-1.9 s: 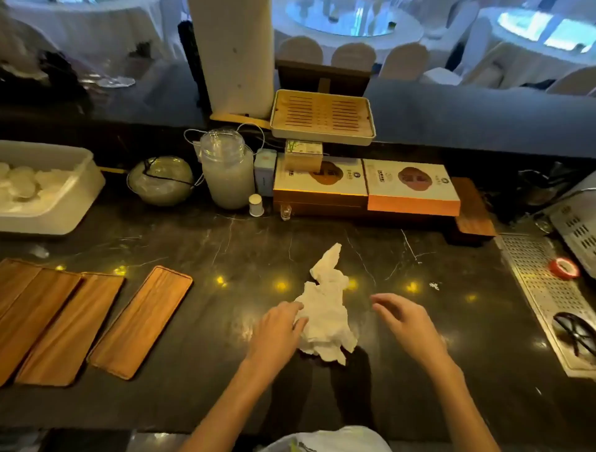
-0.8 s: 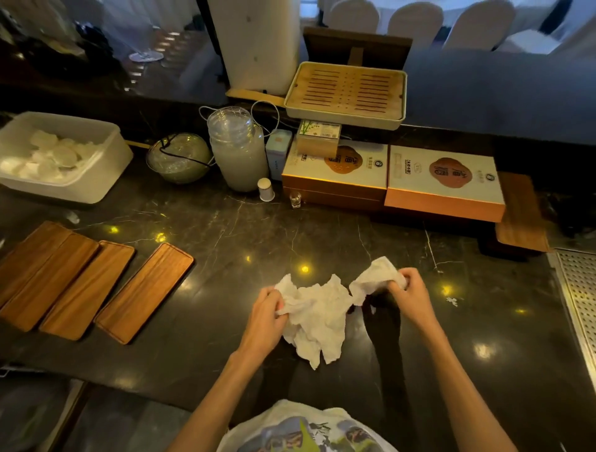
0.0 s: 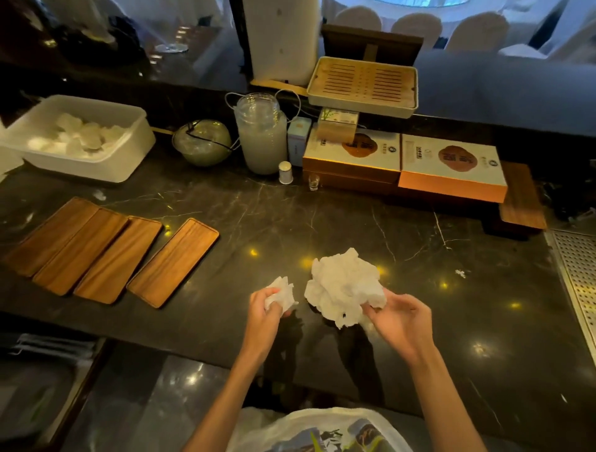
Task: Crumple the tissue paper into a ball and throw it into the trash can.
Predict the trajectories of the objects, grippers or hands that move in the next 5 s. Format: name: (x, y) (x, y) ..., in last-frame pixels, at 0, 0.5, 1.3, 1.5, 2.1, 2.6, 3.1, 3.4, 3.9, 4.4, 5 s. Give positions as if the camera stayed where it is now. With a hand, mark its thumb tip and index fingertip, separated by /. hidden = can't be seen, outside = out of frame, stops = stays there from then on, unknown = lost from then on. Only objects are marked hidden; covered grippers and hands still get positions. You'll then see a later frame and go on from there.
white tissue paper: (280, 294) (218, 321) outside outside (258, 417) (258, 394) (265, 383) (263, 391) stops
white tissue paper: (369, 293) (300, 340) outside outside outside (282, 418) (277, 406) stops
white tissue paper: (348, 276) (348, 276) (348, 276) (348, 276) (348, 276) (348, 276) (348, 276) (348, 276) (348, 276) (348, 276) (355, 287)
left hand: (279, 301)/(281, 290) (219, 330)/(212, 317) (178, 451)/outside outside (260, 420)/(262, 413) (255, 399)/(264, 394) (257, 396)/(267, 387) (249, 402)/(256, 399) outside (219, 419)/(235, 406) (305, 288)/(311, 286)
right hand: (386, 293)/(367, 280) (304, 327)/(306, 314) outside outside outside (281, 425)/(287, 416) (270, 413)/(279, 395) (275, 428)/(278, 420) outside outside (365, 307)/(361, 294)

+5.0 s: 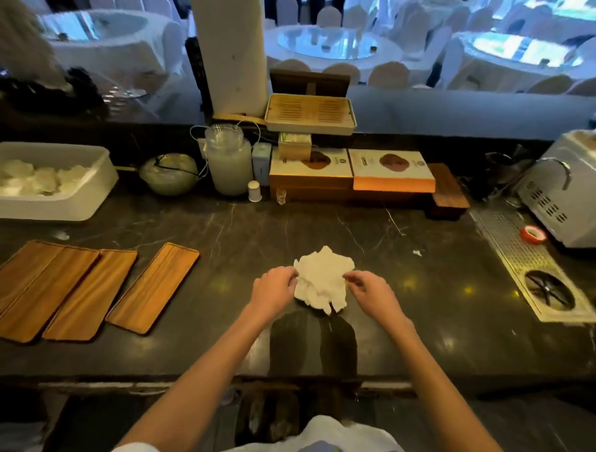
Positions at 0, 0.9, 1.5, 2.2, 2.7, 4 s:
white tissue paper: (312, 281) (299, 303) (235, 370) outside outside (263, 426)
white tissue paper: (334, 278) (350, 272) (289, 367) outside outside (281, 426)
left hand: (294, 276)/(298, 275) (289, 306)/(284, 295) (221, 383)/(219, 351) outside outside (259, 431)/(252, 414)
right hand: (348, 284)/(342, 275) (358, 270)/(349, 263) (297, 367)/(298, 341) outside outside (286, 440)/(290, 431)

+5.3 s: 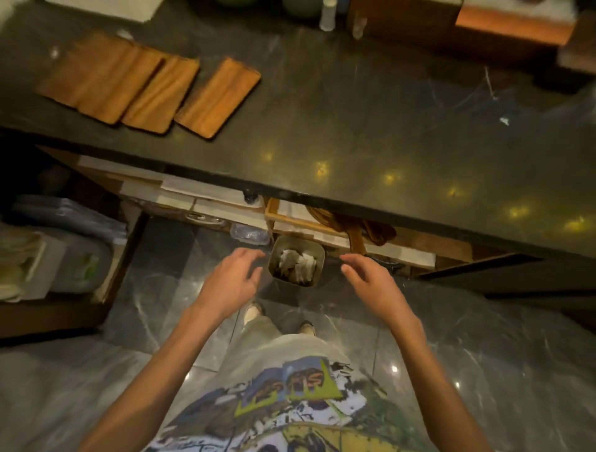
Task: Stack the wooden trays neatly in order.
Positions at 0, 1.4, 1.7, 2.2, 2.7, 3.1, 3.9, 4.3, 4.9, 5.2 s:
rectangular wooden tray: (219, 98) (207, 90) (231, 105) (347, 124) (405, 141) (398, 141) hidden hidden (400, 141) (400, 141)
rectangular wooden tray: (162, 94) (162, 94) (162, 94) hidden hidden hidden (161, 98) (176, 108) (252, 142) (292, 151)
left hand: (262, 266)/(264, 249) (181, 117)/(180, 129) (196, 128)/(191, 131) (308, 130)/(301, 123) (363, 145)/(357, 134) (361, 146)/(353, 138) (110, 111)/(116, 113) (140, 128)/(135, 131) (213, 152)/(201, 149) (243, 155)/(241, 147)
right hand: (344, 267)/(340, 254) (238, 73)/(243, 73) (281, 96)/(283, 98) (392, 148)/(392, 145) (447, 170)/(449, 167) (443, 166)/(447, 162) (180, 62)/(182, 55) (193, 87)/(192, 64) (281, 131)/(289, 117) (344, 130)/(341, 124)

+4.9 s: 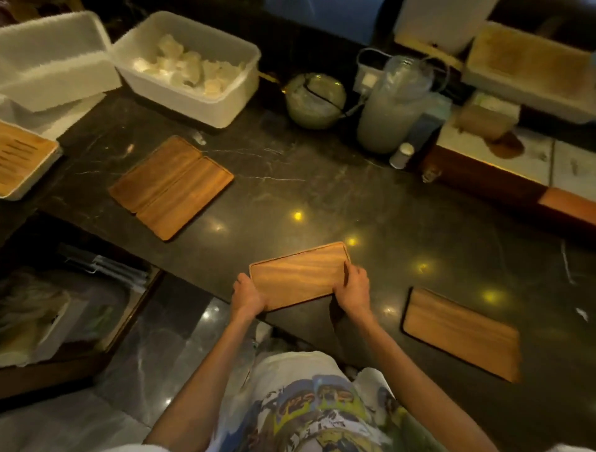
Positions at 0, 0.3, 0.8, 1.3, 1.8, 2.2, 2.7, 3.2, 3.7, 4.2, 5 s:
rectangular wooden tray: (300, 276) (347, 303) (459, 360) (464, 331) stops
rectangular wooden tray: (185, 197) (185, 197) (185, 197) (185, 197) (185, 197) (185, 197) (185, 197) (185, 197) (185, 197) (184, 199) (379, 301)
left hand: (260, 295)/(248, 285) (292, 310)/(291, 301) (403, 334)/(405, 326) (412, 314)/(410, 302) (412, 323)/(407, 307) (418, 324)/(414, 316) (436, 335)/(437, 300) (407, 316)/(403, 286) (186, 213)/(181, 207) (144, 219)/(145, 221) (321, 275)/(326, 264)
right hand: (336, 284)/(345, 264) (407, 307)/(403, 293) (520, 400)/(517, 384) (516, 363)/(514, 343) (517, 361)/(517, 341) (520, 367)/(522, 349) (503, 369)/(520, 347) (472, 335)/(477, 322) (255, 195)/(255, 192) (206, 182)/(210, 170) (436, 339)/(440, 325)

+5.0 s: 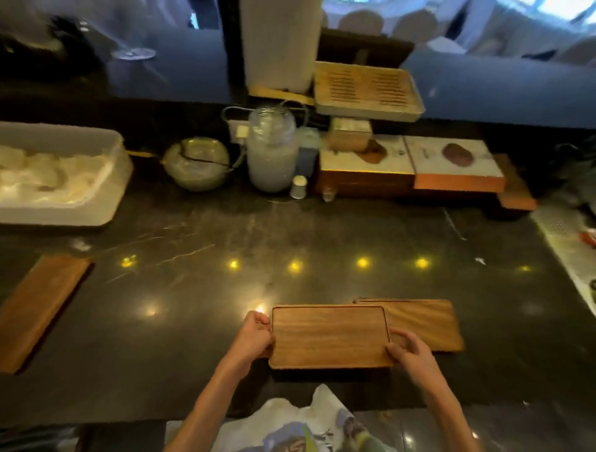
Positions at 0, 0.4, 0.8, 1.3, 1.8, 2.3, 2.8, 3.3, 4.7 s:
rectangular wooden tray: (331, 336) (410, 325) (419, 324) (425, 323) (426, 323) (409, 321) hidden hidden hidden
rectangular wooden tray: (37, 310) (37, 310) (37, 310) (37, 310) (37, 310) (37, 310) (45, 307) (64, 309) (395, 322)
left hand: (268, 338)/(269, 324) (359, 329)/(356, 316) (374, 322)/(367, 314) (379, 317)/(380, 313) (385, 326)/(380, 312) (240, 317)/(243, 309) outside (6, 358)/outside (361, 318)/(359, 307)
right hand: (389, 348)/(388, 333) (463, 337)/(456, 317) (462, 333)/(452, 317) (451, 320)/(453, 303) (450, 324)/(451, 306) (321, 304)/(319, 302) (76, 287)/(78, 285) (55, 292)/(60, 265) (464, 327)/(461, 313)

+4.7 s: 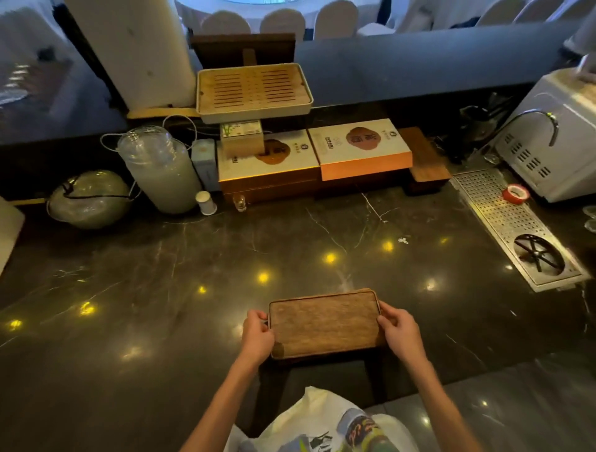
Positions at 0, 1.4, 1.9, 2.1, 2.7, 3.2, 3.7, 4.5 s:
rectangular wooden tray: hidden hidden (326, 302) (328, 313) (322, 311) (329, 316) (329, 320) (328, 314)
rectangular wooden tray: hidden hidden (332, 311) (333, 321) (326, 322) (334, 327) (335, 330) (328, 324)
rectangular wooden tray: hidden hidden (332, 316) (334, 326) (327, 327) (335, 332) (336, 335) (328, 329)
rectangular wooden tray: (326, 323) (345, 336) (347, 336) (347, 347) (339, 349) (349, 355) (355, 361) (329, 350)
left hand: (271, 331)/(268, 320) (296, 333)/(286, 328) (290, 340)/(271, 317) (292, 350)/(275, 328) (318, 337)/(309, 312) (315, 346)/(310, 321) (313, 346)/(310, 318) (306, 347)/(299, 310)
right hand: (380, 317)/(379, 302) (367, 309)/(372, 306) (373, 317)/(374, 294) (374, 326)/(375, 302) (324, 335)/(323, 308) (345, 340)/(348, 307) (348, 341)/(354, 313) (346, 338)/(352, 307)

